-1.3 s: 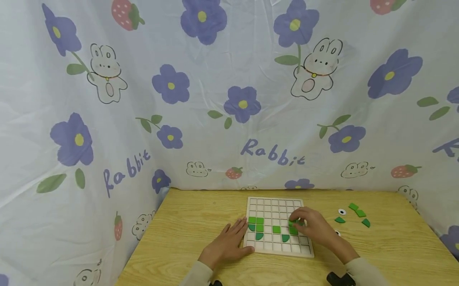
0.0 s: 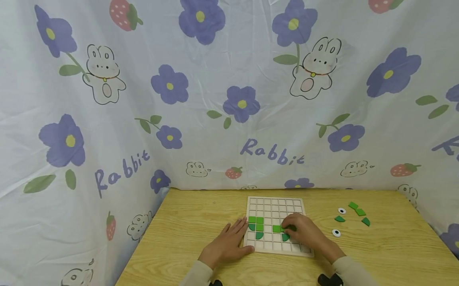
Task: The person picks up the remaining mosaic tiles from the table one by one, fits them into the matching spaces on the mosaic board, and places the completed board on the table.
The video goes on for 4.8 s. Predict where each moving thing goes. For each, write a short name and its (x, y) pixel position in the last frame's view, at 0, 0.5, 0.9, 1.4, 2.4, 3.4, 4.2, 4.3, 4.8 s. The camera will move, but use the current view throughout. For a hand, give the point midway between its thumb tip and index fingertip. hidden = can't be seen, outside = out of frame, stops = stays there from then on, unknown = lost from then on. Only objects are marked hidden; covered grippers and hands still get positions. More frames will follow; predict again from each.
light green square tile: (360, 211) (360, 211) (360, 211) (360, 211) hidden (362, 220) stops
right hand: (275, 228) (276, 230) (276, 229) (278, 226) (322, 210) (353, 214) (353, 217) stops

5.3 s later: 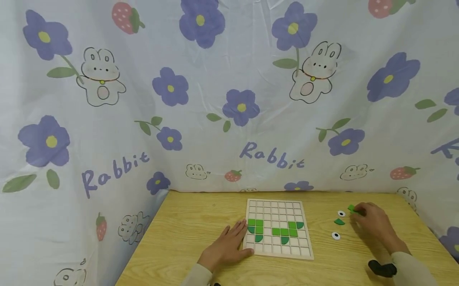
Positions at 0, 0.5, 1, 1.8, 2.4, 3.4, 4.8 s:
light green square tile: (356, 212) (353, 211) (339, 210) (316, 211) (297, 214) (272, 230) (269, 234)
right hand: (344, 211) (340, 212) (330, 211) (307, 213) (290, 215) (264, 231) (261, 236)

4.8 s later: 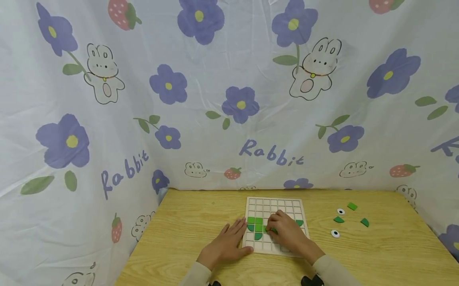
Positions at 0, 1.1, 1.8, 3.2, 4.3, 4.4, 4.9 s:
right hand: (260, 231) (280, 214) (310, 206) (344, 205) (345, 209) (344, 209) (341, 209)

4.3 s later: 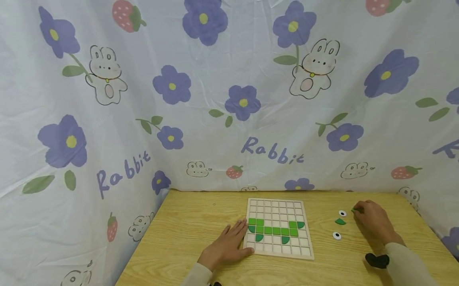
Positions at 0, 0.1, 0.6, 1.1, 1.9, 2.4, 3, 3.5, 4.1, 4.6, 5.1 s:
light green square tile: (355, 211) (355, 210) (351, 210) (343, 199) (324, 193) (312, 193) (295, 195) (281, 201) (273, 209) (270, 215) (267, 217)
right hand: (346, 210) (345, 209) (342, 209) (334, 200) (316, 197) (304, 197) (288, 199) (274, 204) (266, 212) (263, 217) (261, 217)

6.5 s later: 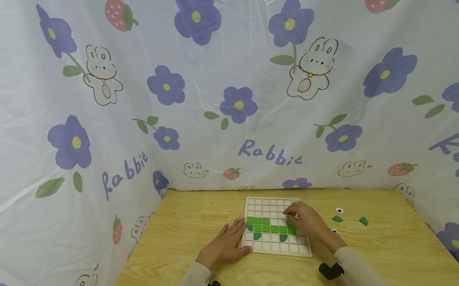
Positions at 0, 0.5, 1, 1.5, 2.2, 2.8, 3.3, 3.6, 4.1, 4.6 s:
dark green quarter-circle tile: (337, 218) (336, 218) (336, 218) (337, 218) (336, 218) (328, 209) (310, 205) (299, 204) (282, 204) (269, 204)
right hand: (278, 214) (306, 211) (324, 216) (327, 218) (324, 216) (315, 209) (299, 204) (288, 202) (272, 204) (260, 203)

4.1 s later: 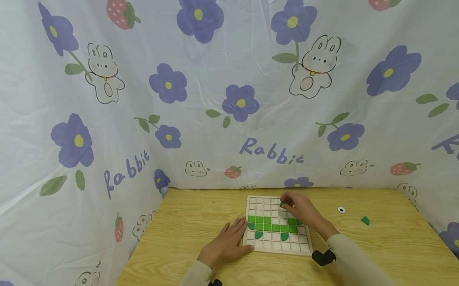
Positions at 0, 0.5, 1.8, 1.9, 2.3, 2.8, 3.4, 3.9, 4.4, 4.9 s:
dark green quarter-circle tile: (283, 203) (270, 203) (252, 209) stops
right hand: (273, 203) (261, 202) (244, 206) (243, 206) (243, 207) (244, 210) (244, 211) (246, 209) (253, 207) (270, 208)

